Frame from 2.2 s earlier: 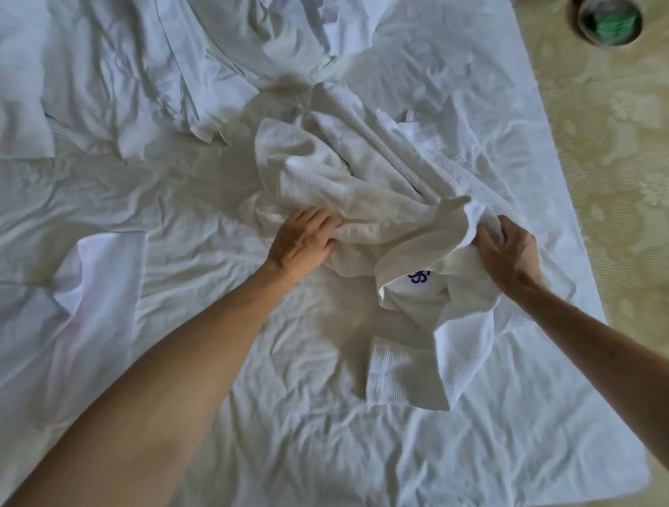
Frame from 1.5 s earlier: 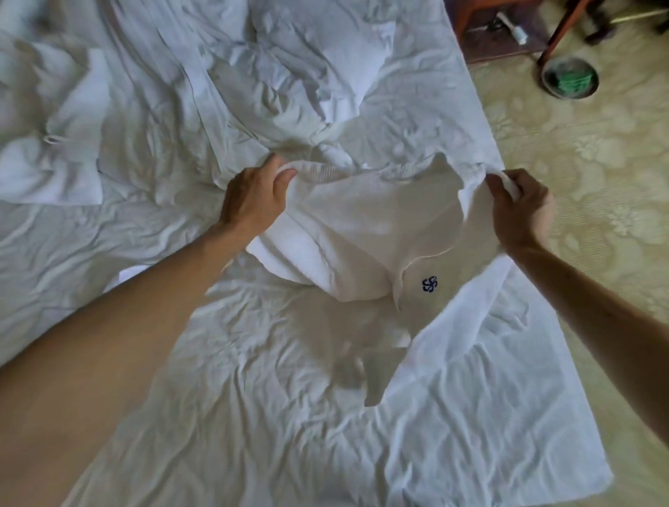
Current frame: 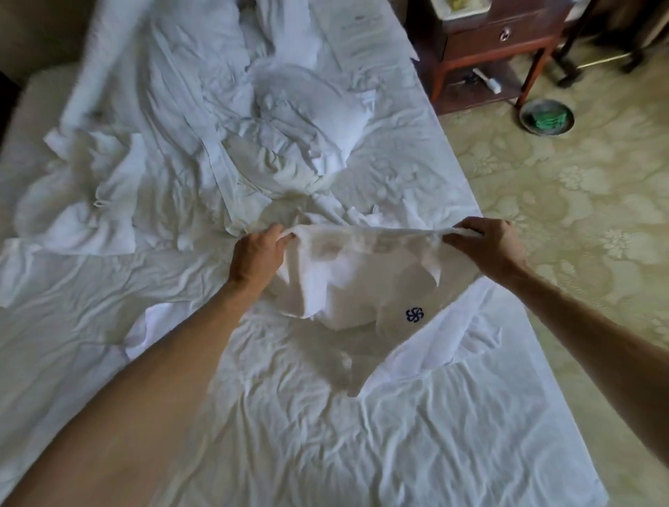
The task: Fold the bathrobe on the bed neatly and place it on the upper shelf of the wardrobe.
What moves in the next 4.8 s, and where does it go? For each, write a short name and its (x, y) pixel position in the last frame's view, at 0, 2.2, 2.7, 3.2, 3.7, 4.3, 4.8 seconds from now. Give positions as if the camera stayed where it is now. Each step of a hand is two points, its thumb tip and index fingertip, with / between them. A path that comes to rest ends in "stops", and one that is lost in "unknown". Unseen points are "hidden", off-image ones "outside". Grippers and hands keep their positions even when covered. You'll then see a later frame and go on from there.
white bathrobe with blue logo: (382, 287) hidden hidden hidden (346, 380) (359, 387) (365, 373)

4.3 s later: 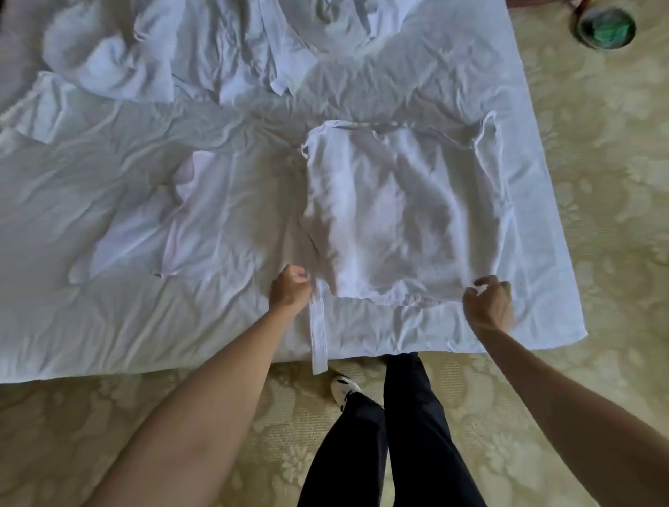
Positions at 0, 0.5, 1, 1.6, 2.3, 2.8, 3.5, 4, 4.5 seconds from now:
white bathrobe with blue logo: (406, 214) (415, 215) (414, 217) (447, 209) (450, 226) (456, 220) (453, 272) (452, 268) (445, 268)
left hand: (304, 284)/(306, 274) (309, 209)/(281, 220) (335, 202)/(319, 208) (503, 175)/(481, 166) (426, 135)/(393, 135) (430, 132)/(424, 130) (431, 304)/(430, 291) (446, 250)/(391, 251) (435, 251)/(415, 246)
right hand: (472, 294)/(474, 286) (285, 292)/(331, 260) (324, 271)/(332, 254) (502, 251)/(497, 246) (483, 124)/(507, 120) (487, 135)/(496, 116) (517, 312)/(506, 270) (506, 246)/(519, 249) (480, 246)/(476, 241)

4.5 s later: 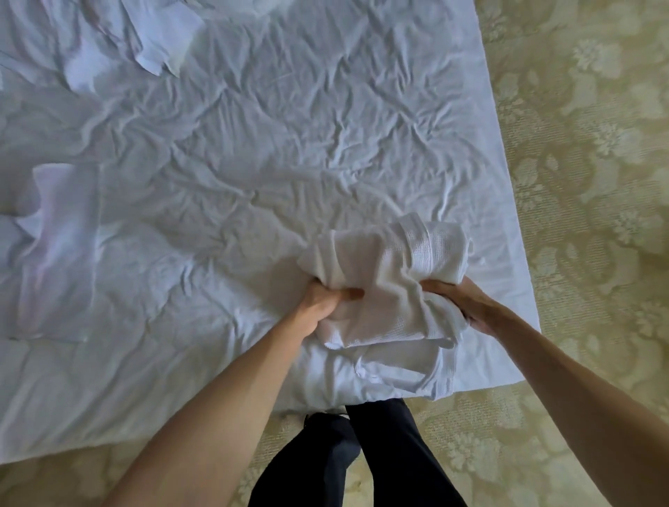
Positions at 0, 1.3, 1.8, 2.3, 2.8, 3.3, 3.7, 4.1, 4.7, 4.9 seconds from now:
white bathrobe with blue logo: (389, 293) outside outside outside outside outside stops
left hand: (366, 294)/(344, 282) outside outside outside outside outside outside outside outside outside
right hand: (420, 288)/(417, 274) outside outside outside outside outside outside outside outside outside

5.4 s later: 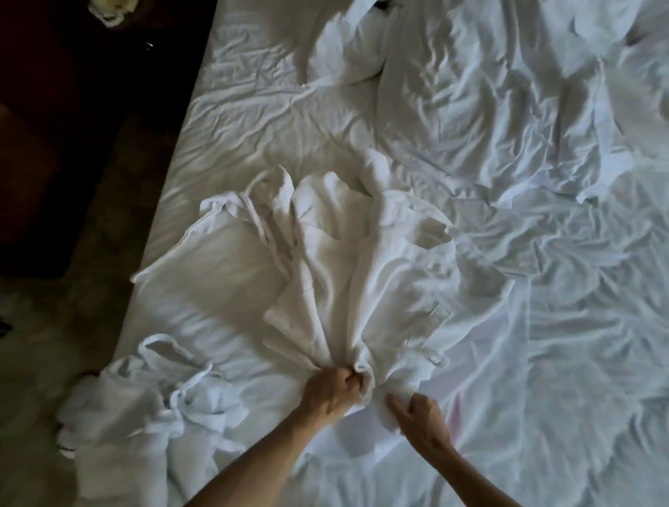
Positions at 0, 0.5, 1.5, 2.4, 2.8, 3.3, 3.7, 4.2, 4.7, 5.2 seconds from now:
white bathrobe with red logo: (371, 282) (373, 297) hidden outside (492, 366) (444, 310) (414, 314) (432, 300) (456, 314) (504, 346)
left hand: (358, 371)/(349, 385) (398, 244)/(364, 221) unknown
right hand: (388, 397)/(406, 426) (409, 228)/(416, 231) unknown

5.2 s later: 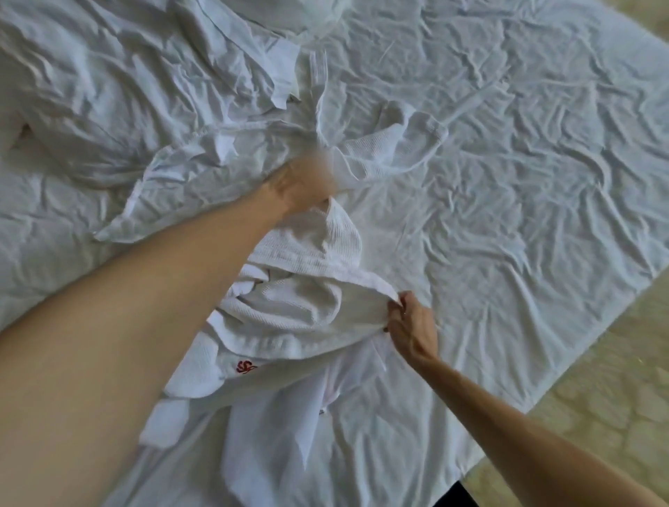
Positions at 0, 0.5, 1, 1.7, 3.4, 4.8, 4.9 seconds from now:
white bathrobe with red logo: (282, 287) (272, 286) (262, 289) (112, 195) hidden (101, 121) (71, 94)
left hand: (307, 181)/(305, 192) (241, 198)/(234, 195) (222, 212)/(234, 196) unknown
right hand: (395, 305)/(392, 310) (374, 241)/(384, 237) (362, 290)/(367, 284) outside unknown

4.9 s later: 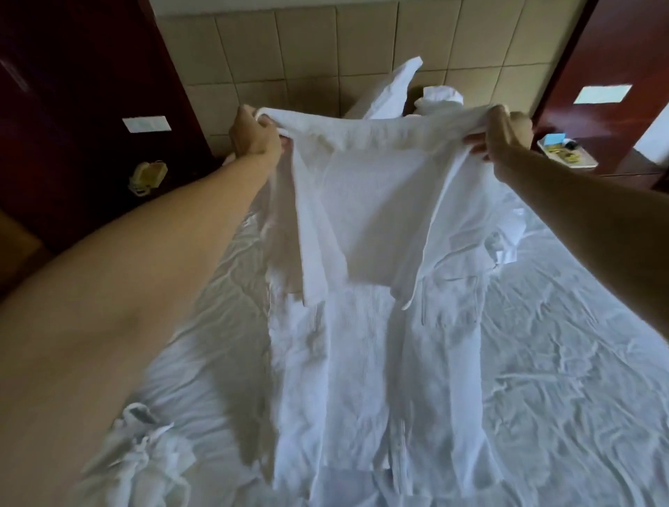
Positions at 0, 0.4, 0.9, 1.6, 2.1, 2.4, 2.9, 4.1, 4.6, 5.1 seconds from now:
white bathrobe with red logo: (376, 293) (370, 302) (370, 354) (373, 354) (367, 350) (371, 351) (386, 348) (426, 374) (425, 360) (431, 401)
left hand: (258, 117)/(263, 117) (277, 221)/(282, 219) (291, 400)/(290, 389) (284, 374)/(280, 374) (302, 330)/(280, 336) (307, 332)/(291, 335) (366, 319)/(357, 314) (398, 301)/(380, 305) (396, 320)/(394, 317) (394, 436)/(401, 428)
right hand: (486, 113)/(476, 123) (462, 206)/(452, 214) (446, 407)/(448, 395) (346, 386)/(354, 374) (263, 374)/(306, 361) (286, 369)/(308, 366) (359, 371)/(357, 359) (422, 303)/(437, 303) (447, 324)/(454, 311) (476, 437)/(465, 416)

